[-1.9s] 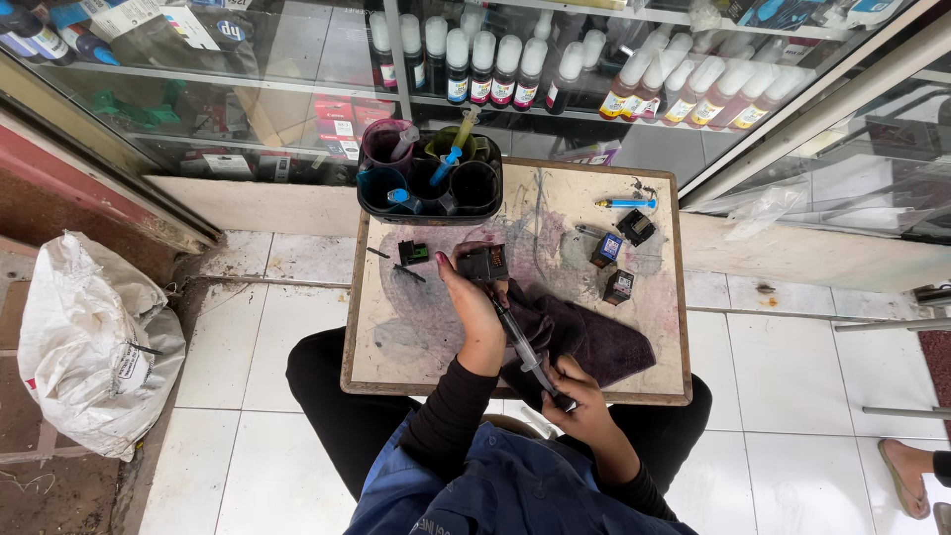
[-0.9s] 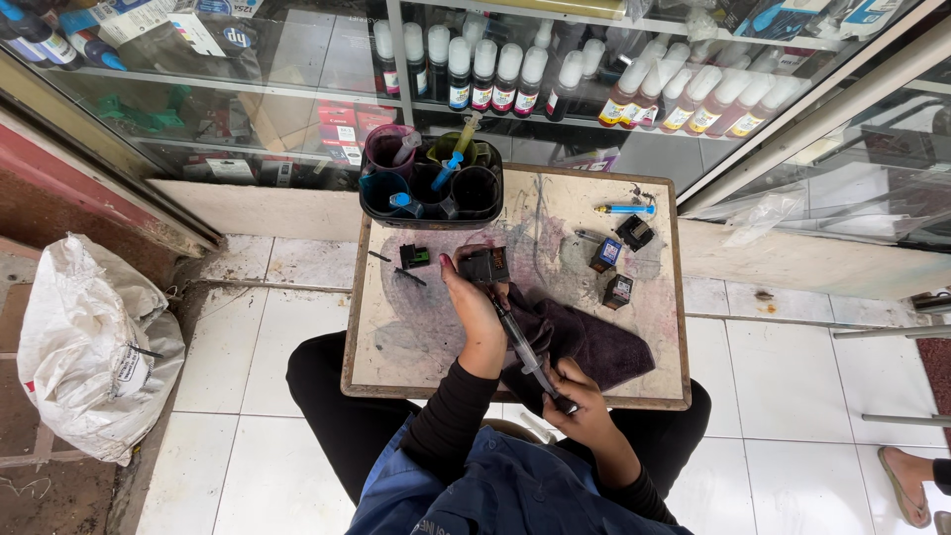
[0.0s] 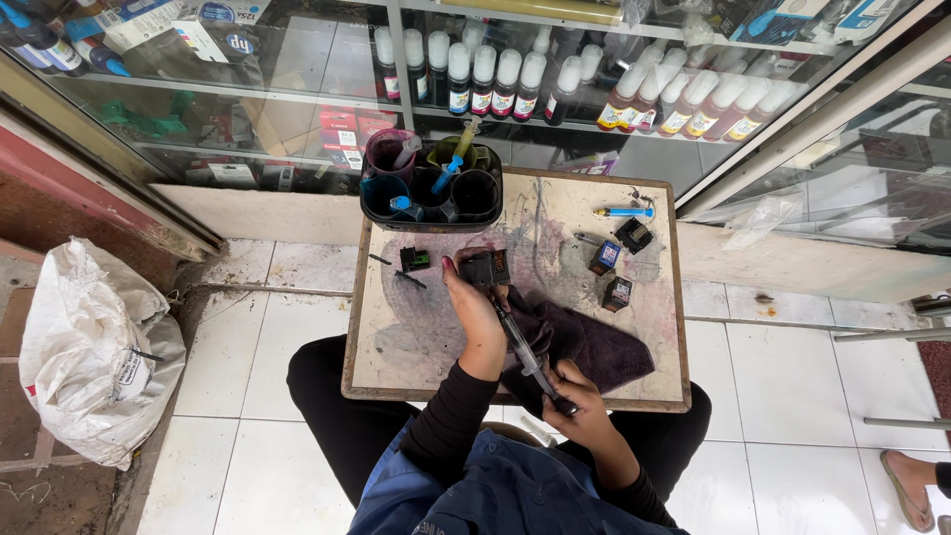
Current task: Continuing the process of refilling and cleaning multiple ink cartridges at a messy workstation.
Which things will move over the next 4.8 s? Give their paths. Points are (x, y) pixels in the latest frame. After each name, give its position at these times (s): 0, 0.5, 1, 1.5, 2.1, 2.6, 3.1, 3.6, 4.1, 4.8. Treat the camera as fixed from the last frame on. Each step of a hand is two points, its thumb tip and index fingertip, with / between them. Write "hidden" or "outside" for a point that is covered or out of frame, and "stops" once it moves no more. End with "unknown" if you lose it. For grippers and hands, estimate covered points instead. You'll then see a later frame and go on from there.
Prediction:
black ink cartridge in a refill clip: (483, 269) (483, 269) (480, 267) (480, 269) (478, 266) (476, 264) (476, 265) (475, 271) (476, 272) (431, 284)
large ink-stained syringe: (523, 351) (523, 351) (521, 349) (523, 352) (521, 354) (522, 354) (522, 355) (519, 350) (515, 338) (549, 330)
left hand: (445, 263)/(482, 255) (445, 262)/(481, 258) (443, 264)/(480, 264) (443, 265)/(475, 259) (440, 263)/(474, 260) (439, 260)/(472, 254) (439, 262)/(472, 255) (437, 268)/(462, 262) (447, 270)/(465, 257) (405, 292)/(428, 283)
right hand: (542, 393)/(550, 397) (543, 394)/(548, 394) (541, 392)/(550, 398) (543, 394)/(542, 392) (541, 399)/(543, 393) (545, 406)/(542, 379) (549, 407)/(547, 380) (542, 381)/(539, 345) (508, 361)/(517, 327) (557, 333)/(542, 325)

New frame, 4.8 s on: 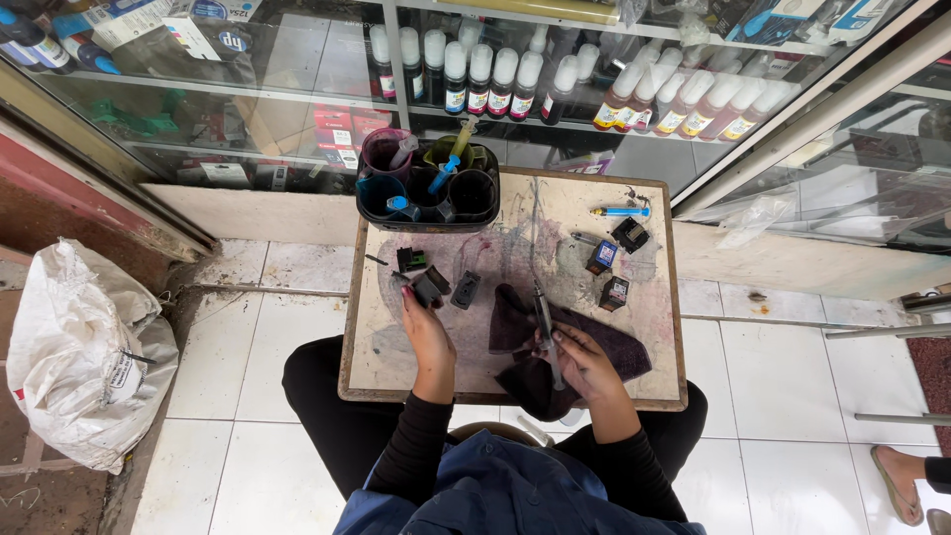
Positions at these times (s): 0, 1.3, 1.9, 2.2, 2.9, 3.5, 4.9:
black ink cartridge in a refill clip: (428, 285) (430, 306) stops
large ink-stained syringe: (547, 331) (530, 217) (515, 188) (513, 185) (506, 185) (506, 177) (512, 187)
left hand: (402, 293)/(425, 284) (408, 314)/(435, 300) stops
right hand: (555, 333)/(539, 326) (583, 230)/(532, 211) (539, 179)/(510, 178) (535, 176)/(509, 177) (517, 176)/(500, 174) (522, 167)/(504, 167) (525, 182)/(514, 176)

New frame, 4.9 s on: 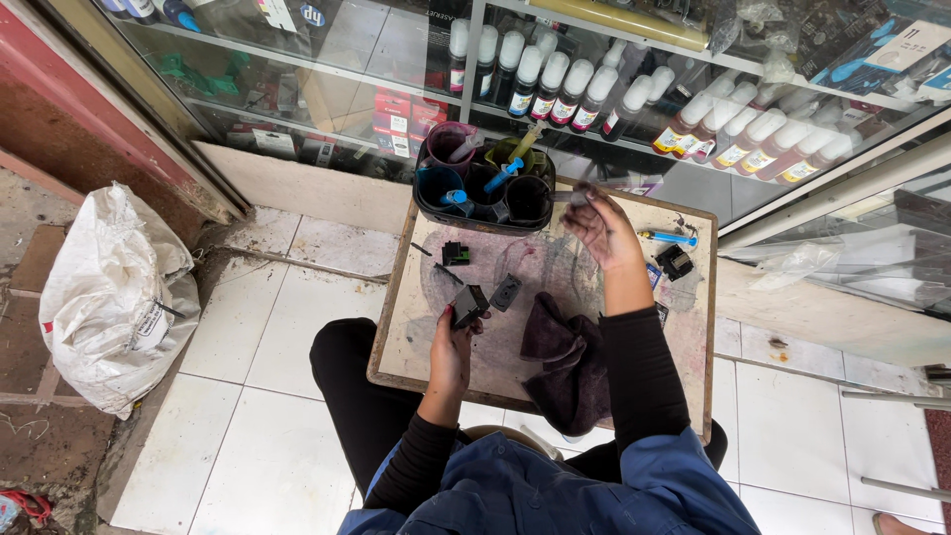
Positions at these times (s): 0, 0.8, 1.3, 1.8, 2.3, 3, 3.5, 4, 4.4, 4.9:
black ink cartridge in a refill clip: (468, 305) (476, 290) (483, 292) (490, 292) (499, 292) (500, 293) (504, 293) (499, 286) stops
large ink-stained syringe: (574, 198) (550, 353) (548, 355) (539, 354) (541, 355) (542, 358) (544, 357) (523, 349) (524, 348) (529, 356)
left hand: (449, 309)/(475, 300) (459, 292)/(485, 288) (468, 295)/(492, 289) (473, 296)/(491, 290) (486, 298)/(498, 292) (487, 299)/(497, 292) (492, 298)/(504, 293) (472, 280)/(488, 278) (458, 281)/(474, 279) (474, 278)/(491, 273)
right hand: (588, 194)/(577, 187) (553, 365)/(558, 351) (548, 366)/(551, 352) (548, 367)/(543, 365) (553, 360)/(546, 376) (555, 358)/(549, 382) (555, 354)/(550, 376) (536, 376)/(539, 350) (535, 374)/(542, 353) (537, 385)/(537, 380)

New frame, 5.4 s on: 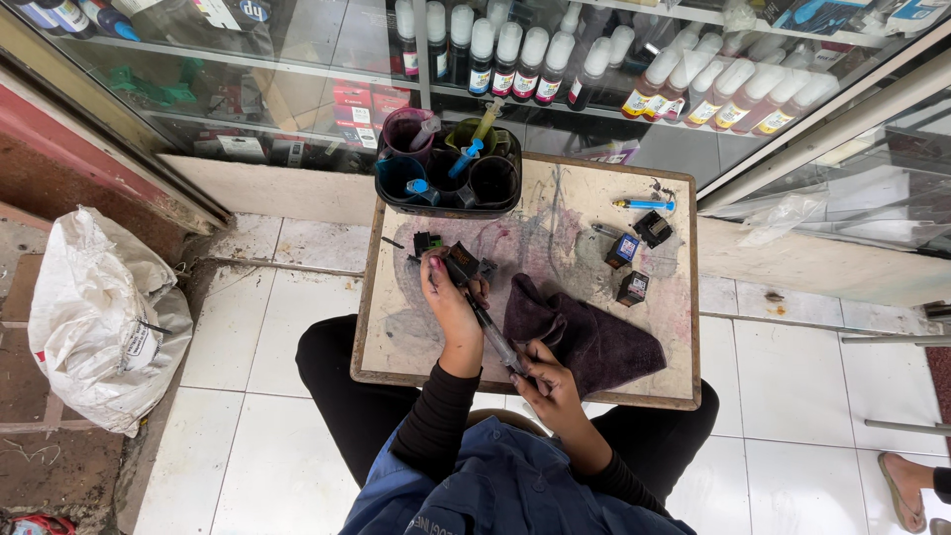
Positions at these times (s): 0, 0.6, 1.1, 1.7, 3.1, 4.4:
black ink cartridge in a refill clip: (461, 263) (469, 262) (463, 256) (460, 258) (469, 266) (426, 284)
large ink-stained syringe: (501, 345) (503, 346) (502, 345) (500, 345) (497, 334) (537, 181)
left hand: (431, 263)/(448, 255) (441, 258)/(457, 254) (438, 253)/(447, 245) (433, 258)/(449, 253) (445, 261)/(461, 259) (404, 291)/(437, 273)
right hand: (511, 375)/(508, 378) (522, 388)/(526, 391) (519, 393)/(512, 360) (516, 390)/(505, 372) (506, 370)/(508, 343) (555, 180)/(532, 163)

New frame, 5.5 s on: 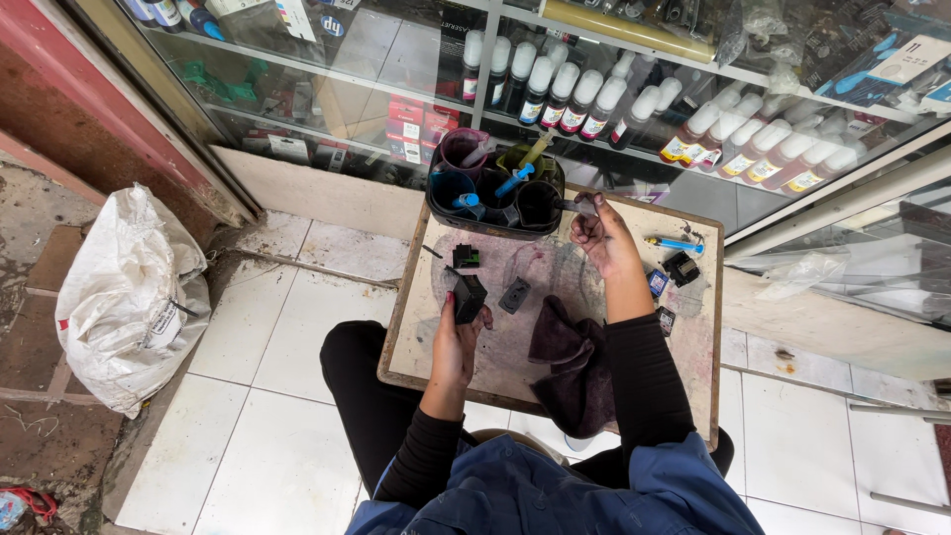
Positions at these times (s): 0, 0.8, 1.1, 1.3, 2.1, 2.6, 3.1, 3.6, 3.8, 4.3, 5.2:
black ink cartridge in a refill clip: (468, 296) (468, 297) (470, 296) (469, 293) (495, 300) (494, 301) (496, 302) (497, 302) (498, 303) (489, 290) (491, 290)
large ink-stained syringe: (580, 207) (575, 208) (579, 220) (590, 261) (567, 337) (560, 344) (556, 347) (550, 349) (548, 348) (536, 340) (522, 351)
left hand: (442, 298)/(478, 289) (445, 293)/(478, 288) (450, 297)/(482, 296) (451, 294)/(482, 292) (481, 300)/(500, 297) (478, 297)/(499, 298) (476, 295)/(499, 302) (477, 295)/(500, 301) (479, 296)/(500, 301) (461, 283)/(494, 295) (459, 277)/(499, 283)
right hand: (598, 194)/(579, 197) (587, 200)/(579, 203) (591, 222)/(581, 218) (618, 269)/(590, 250) (602, 349)/(577, 343) (596, 360)/(572, 352) (589, 373)/(564, 361) (580, 376)/(556, 361) (579, 376)/(556, 359) (561, 368)/(562, 334) (539, 384)/(548, 364)

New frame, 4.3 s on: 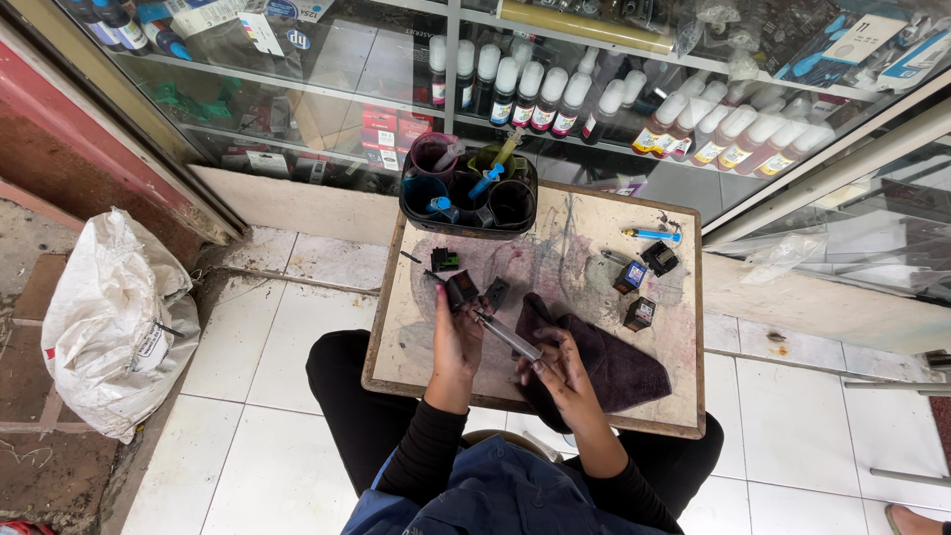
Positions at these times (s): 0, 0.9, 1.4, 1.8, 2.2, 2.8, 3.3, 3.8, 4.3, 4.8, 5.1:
large ink-stained syringe: (510, 337) (500, 349) (509, 354) (508, 358) (510, 360) (514, 366) (512, 359) (512, 358) (513, 353) (512, 358) (509, 360)
left hand: (433, 285)/(466, 295) (428, 279)/(468, 283) (436, 277)/(470, 277) (439, 274)/(475, 286) (442, 273)/(477, 303) (445, 275)/(482, 292) (443, 269)/(477, 291) stops
right hand: (535, 363)/(535, 330) (518, 381)/(525, 360) (528, 384)/(532, 376) (527, 394)/(540, 402) (530, 396)/(552, 407) (537, 409)/(548, 415) (535, 400)/(533, 389) (534, 398)/(536, 392) (537, 393)/(546, 362) (532, 398)/(532, 381) (535, 407)/(523, 382)

